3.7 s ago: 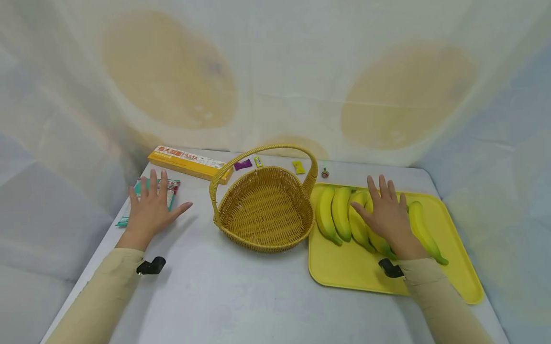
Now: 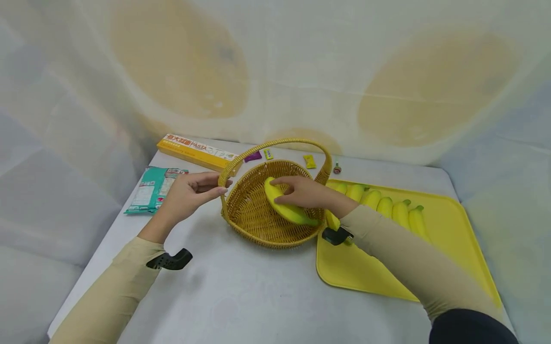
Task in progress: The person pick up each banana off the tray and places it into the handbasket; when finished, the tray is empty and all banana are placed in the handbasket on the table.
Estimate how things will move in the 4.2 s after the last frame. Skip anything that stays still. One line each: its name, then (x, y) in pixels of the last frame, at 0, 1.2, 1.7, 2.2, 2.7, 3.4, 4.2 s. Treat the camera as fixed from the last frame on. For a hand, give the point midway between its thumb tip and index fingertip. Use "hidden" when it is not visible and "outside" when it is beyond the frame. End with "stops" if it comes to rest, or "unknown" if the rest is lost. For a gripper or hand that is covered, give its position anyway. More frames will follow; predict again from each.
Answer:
yellow banana: (283, 205) (254, 219) stops
yellow banana: (418, 223) (418, 223) (418, 223) (418, 223) (418, 223) (427, 237) (379, 228)
right hand: (273, 193) (250, 205) (275, 205) (344, 210) (414, 222) (423, 226) (374, 220)

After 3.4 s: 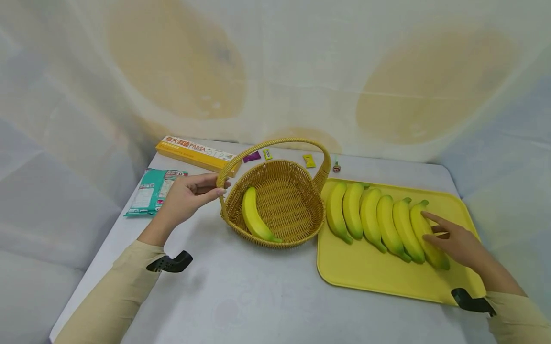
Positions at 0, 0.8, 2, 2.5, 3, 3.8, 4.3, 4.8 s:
yellow banana: (424, 236) (374, 227) (281, 208) (269, 213) stops
yellow banana: (405, 230) (405, 230) (405, 230) (405, 230) (405, 230) (405, 230) (404, 229) (387, 226)
right hand: (423, 223) (373, 218) (274, 196) (264, 202) (276, 197) (390, 208) (402, 219) (385, 215)

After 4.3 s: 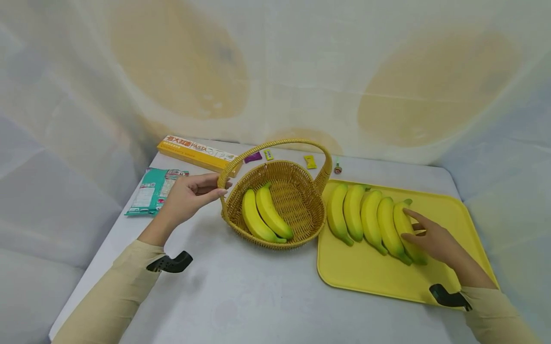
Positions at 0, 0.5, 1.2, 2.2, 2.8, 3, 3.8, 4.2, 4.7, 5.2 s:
yellow banana: (405, 231) (388, 229) (325, 220) (282, 207) stops
yellow banana: (387, 227) (387, 227) (387, 227) (387, 227) (387, 227) (387, 227) (385, 227) (387, 225) (354, 225) (303, 219)
right hand: (403, 221) (386, 217) (320, 206) (277, 199) (285, 196) (301, 200) (383, 217) (387, 215) (355, 216) (298, 205)

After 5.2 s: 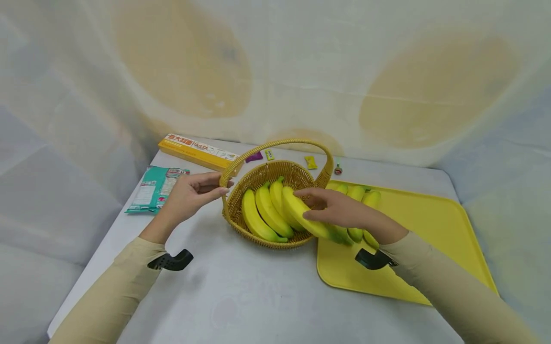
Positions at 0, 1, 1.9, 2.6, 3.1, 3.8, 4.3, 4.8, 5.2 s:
yellow banana: (306, 217) (251, 215) stops
yellow banana: (372, 200) (372, 200) (372, 200) (372, 200) (376, 218) (349, 222) (299, 207) (269, 206) (267, 206)
right hand: (299, 205) (246, 205) (291, 210) (368, 209) (372, 211) (350, 216) (299, 199) (268, 203) (267, 205)

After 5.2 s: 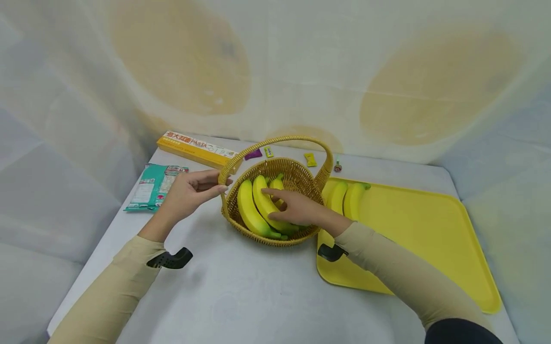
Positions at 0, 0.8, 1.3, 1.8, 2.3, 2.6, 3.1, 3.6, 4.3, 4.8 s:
yellow banana: (352, 201) (352, 201) (352, 201) (360, 210) (365, 220) (346, 220) (303, 200) (286, 198) (280, 200) (282, 201)
right hand: (266, 203) (332, 202) (355, 199) (359, 201) (359, 209) (340, 210) (300, 189) (284, 192) (283, 193) (322, 196)

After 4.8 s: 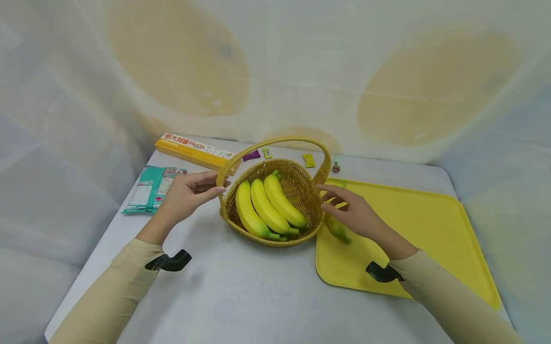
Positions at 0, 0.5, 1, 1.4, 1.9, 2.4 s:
yellow banana: (333, 222) (333, 222) (337, 210) (343, 212) (347, 217) (314, 202)
right hand: (320, 197) (335, 206) (338, 211) (346, 208) (351, 210) (319, 196)

